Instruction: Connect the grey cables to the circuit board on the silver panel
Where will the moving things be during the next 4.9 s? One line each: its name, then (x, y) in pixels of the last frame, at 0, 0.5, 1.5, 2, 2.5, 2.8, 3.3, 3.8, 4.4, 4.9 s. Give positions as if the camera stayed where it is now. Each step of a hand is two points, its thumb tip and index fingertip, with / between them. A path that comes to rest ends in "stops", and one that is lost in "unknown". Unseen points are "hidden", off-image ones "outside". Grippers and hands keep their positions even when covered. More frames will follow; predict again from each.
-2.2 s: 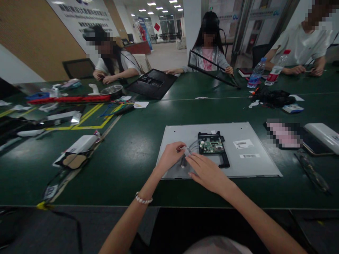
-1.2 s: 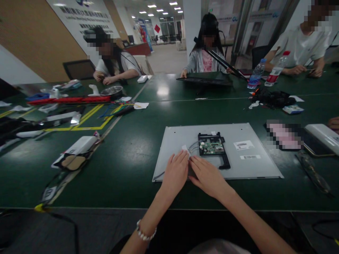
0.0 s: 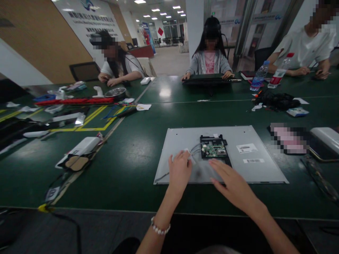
silver display panel: (217, 154) (217, 154) (202, 151) (189, 150) (179, 149) (169, 149) (160, 147) (156, 148) stops
strip of white tape: (188, 153) (172, 152) (130, 149) stops
left hand: (188, 161)/(192, 156) (193, 161)/(197, 153) (267, 186)/(262, 167) (246, 177)/(239, 158) (230, 179)/(227, 158) (222, 180)/(218, 157) (207, 174)/(207, 156) (264, 195)/(256, 173) (284, 209)/(283, 192) (298, 222)/(285, 194)
right hand: (214, 181)/(208, 164) (267, 161)/(266, 151) (255, 159)/(251, 148) (236, 154)/(233, 142) (224, 156)/(219, 143) (216, 157)/(210, 145) (205, 156)/(198, 145) (204, 139)/(201, 133) stops

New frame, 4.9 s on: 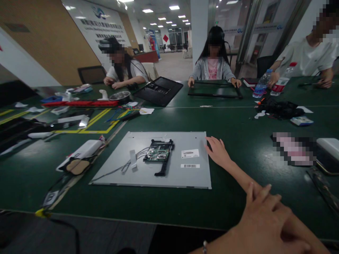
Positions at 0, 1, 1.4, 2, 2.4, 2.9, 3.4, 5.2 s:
green circuit board in black bracket: (159, 153) (159, 153) (159, 153) (159, 151) (153, 149) (148, 145) (144, 141) (143, 141)
strip of white tape: (133, 159) (133, 159) (133, 159) (133, 159) (133, 159) (133, 159) (133, 159) (121, 132)
left hand: (311, 247)/(295, 213) (306, 247)/(294, 213) (263, 212)/(269, 197) (168, 159)/(168, 150) (162, 159)/(162, 150) (156, 153)/(157, 145) (152, 146)/(152, 139) (118, 131)/(118, 130)
right hand: (207, 146)/(205, 139) (207, 145)/(204, 137) (201, 159)/(200, 146) (198, 161)/(197, 149) (192, 160)/(190, 149) (192, 160)/(190, 150) unknown

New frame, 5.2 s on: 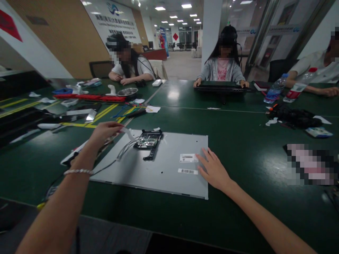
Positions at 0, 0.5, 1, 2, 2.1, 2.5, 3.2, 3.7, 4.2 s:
silver display panel: (159, 162) (159, 162) (158, 161) (186, 176) (190, 176) (201, 175) (224, 170) stops
strip of white tape: (128, 133) (142, 130) (154, 128) stops
left hand: (124, 129)/(124, 127) (143, 124)/(141, 123) (120, 144)/(120, 142) (135, 154)/(134, 148) (137, 154)/(137, 149) (149, 155)/(149, 149) (168, 156)/(169, 150) (176, 154)/(174, 148) (201, 148)/(192, 131)
right hand: (198, 167)/(197, 154) (199, 166)/(197, 154) (209, 156)/(207, 145) (253, 168)/(247, 157) (255, 169)/(250, 157) (278, 167)/(268, 156) (295, 163)/(287, 155) (283, 161)/(285, 152) (251, 159)/(251, 146)

